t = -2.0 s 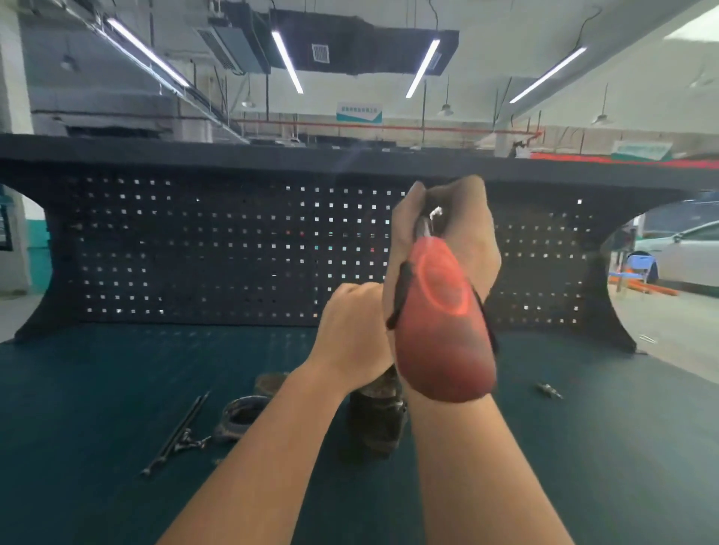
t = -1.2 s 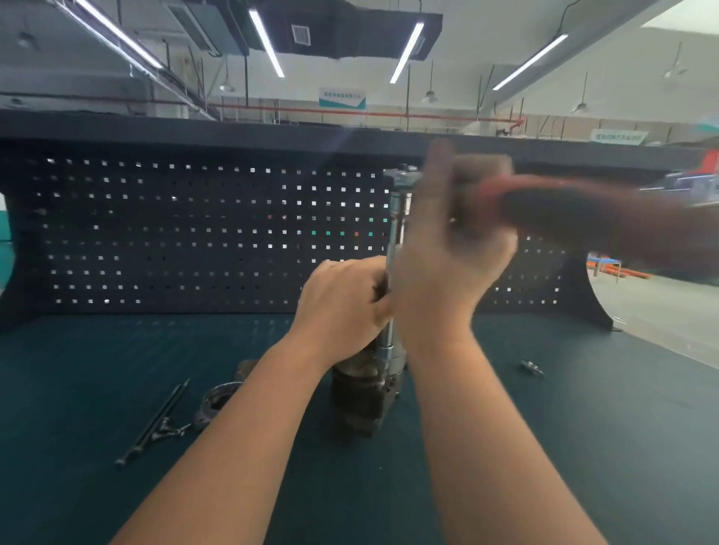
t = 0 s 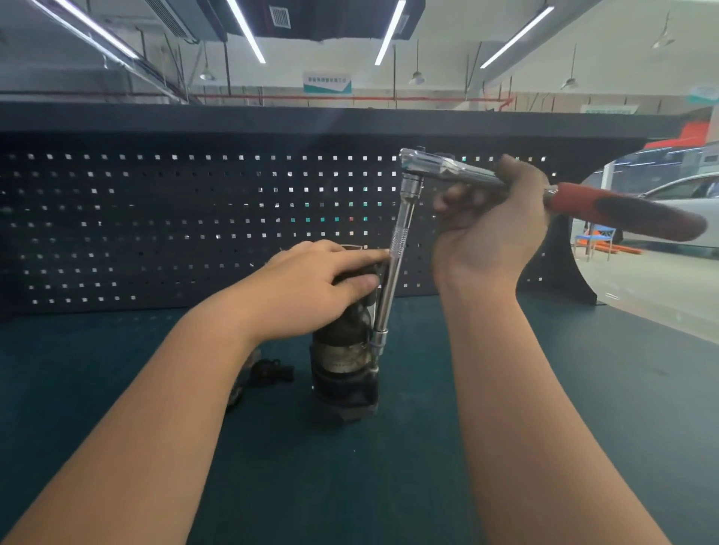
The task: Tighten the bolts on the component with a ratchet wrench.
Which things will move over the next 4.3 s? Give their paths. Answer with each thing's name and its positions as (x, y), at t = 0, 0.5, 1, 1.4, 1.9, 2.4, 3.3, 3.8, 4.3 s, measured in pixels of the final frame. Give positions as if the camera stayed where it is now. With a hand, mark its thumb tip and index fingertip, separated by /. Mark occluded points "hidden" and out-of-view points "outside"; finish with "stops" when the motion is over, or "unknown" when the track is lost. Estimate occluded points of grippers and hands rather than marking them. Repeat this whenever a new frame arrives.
red-handled ratchet wrench with extension: (550, 198) (519, 193) (476, 187) (425, 166) (451, 159) (317, 191) (460, 157) (450, 158) (288, 190)
dark metal starter motor: (346, 337) (352, 334) (339, 340) (329, 339) (327, 337) (328, 342) (328, 344) (332, 338) (331, 345)
left hand: (374, 273)/(401, 247) (392, 279)/(376, 250) (353, 262)/(385, 263) (382, 266)/(343, 290) (347, 242)/(362, 253) (326, 265)/(322, 284) (356, 240)/(362, 266) (350, 242)/(361, 251) (327, 276)/(332, 267)

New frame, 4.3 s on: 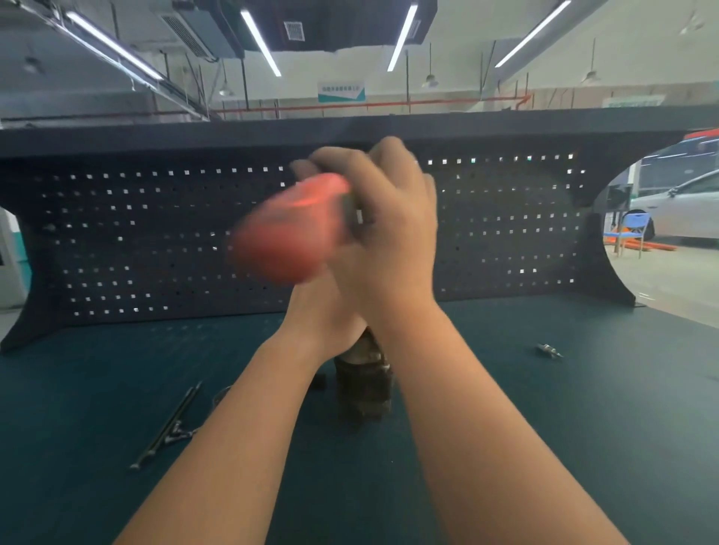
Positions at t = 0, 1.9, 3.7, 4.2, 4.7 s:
red-handled ratchet wrench with extension: (328, 202) (306, 175) hidden (500, 152) (458, 147)
right hand: (308, 175)/(305, 161) (319, 173)/(304, 120) unknown

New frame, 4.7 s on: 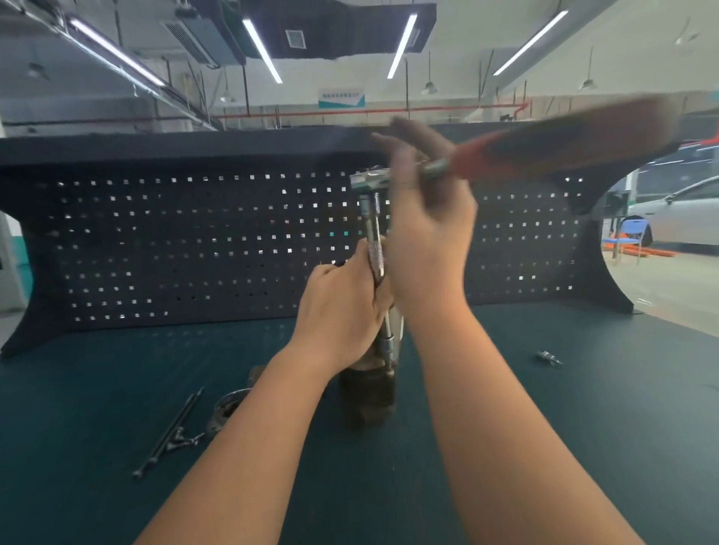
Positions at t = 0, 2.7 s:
red-handled ratchet wrench with extension: (458, 162) (328, 207)
left hand: (373, 279)/(374, 295) (367, 294)/(384, 289)
right hand: (401, 153)/(388, 135) (337, 201)/(320, 169)

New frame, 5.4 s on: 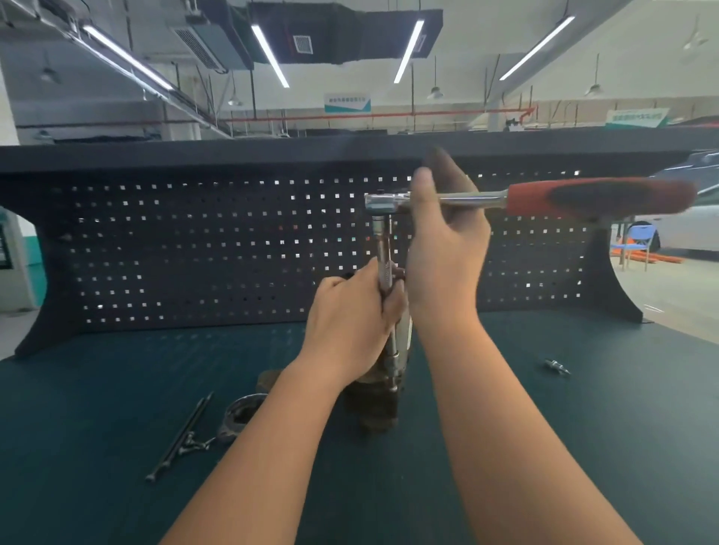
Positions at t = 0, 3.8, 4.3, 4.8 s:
red-handled ratchet wrench with extension: (503, 199) (287, 259) (386, 234) (489, 209)
right hand: (413, 173)/(418, 149) (298, 232)/(304, 231) unknown

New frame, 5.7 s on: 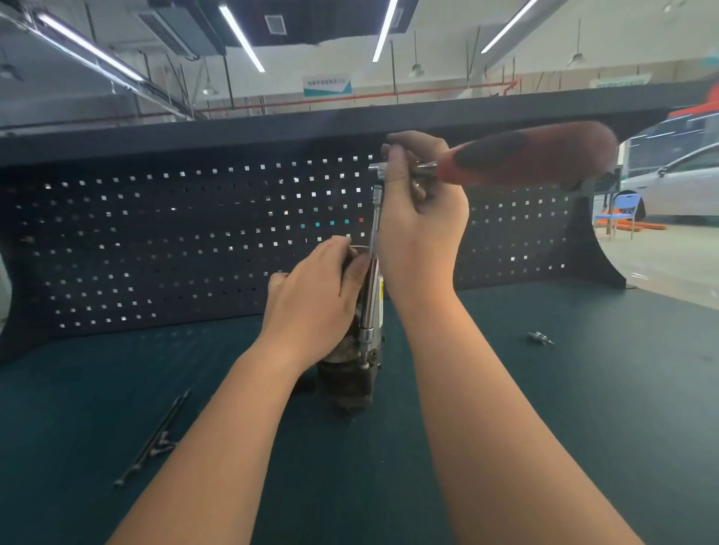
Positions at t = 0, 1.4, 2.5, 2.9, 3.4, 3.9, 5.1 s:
red-handled ratchet wrench with extension: (444, 167) (435, 241) (429, 241) (432, 248) (437, 251) (423, 247) hidden
dark metal starter motor: (352, 346) (344, 331) (341, 320) (335, 336) (368, 374) (334, 386) (313, 376)
left hand: (360, 250)/(359, 264) (356, 267)/(348, 256) (361, 380)/(316, 319) (365, 413)/(294, 344) (341, 319)/(235, 216) (394, 285)/(392, 265) (356, 288)/(350, 267)
right hand: (397, 157)/(383, 157) (364, 256)/(361, 257) (373, 253)/(367, 257) (369, 264)/(362, 263) (361, 277)/(344, 281) (344, 286)/(335, 284) unknown

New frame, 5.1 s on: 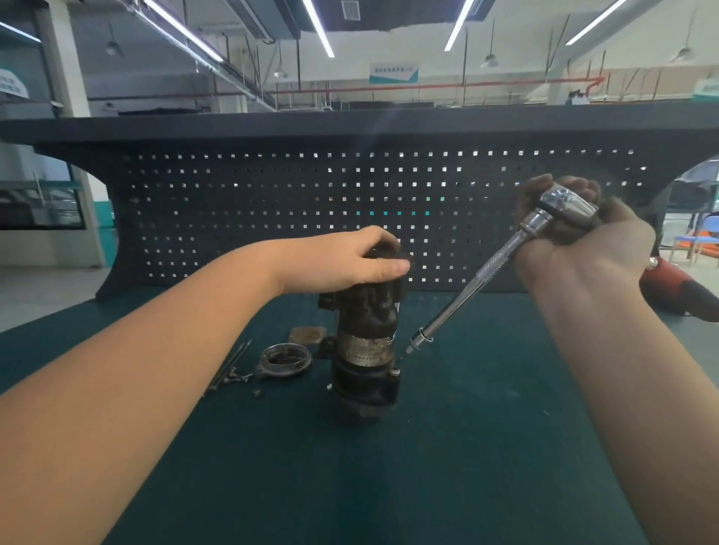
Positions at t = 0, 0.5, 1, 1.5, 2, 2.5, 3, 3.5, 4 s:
red-handled ratchet wrench with extension: hidden hidden (556, 204) (513, 194) (371, 183) (371, 188) (547, 169) (348, 181) (418, 192)
left hand: (411, 269)/(406, 253) (415, 267)/(436, 261) (411, 268)/(447, 275) (425, 259)/(427, 267) (405, 261)/(390, 282) (417, 272)/(401, 288) (429, 253)/(429, 263) (399, 261)/(383, 275) (426, 266)/(415, 286)

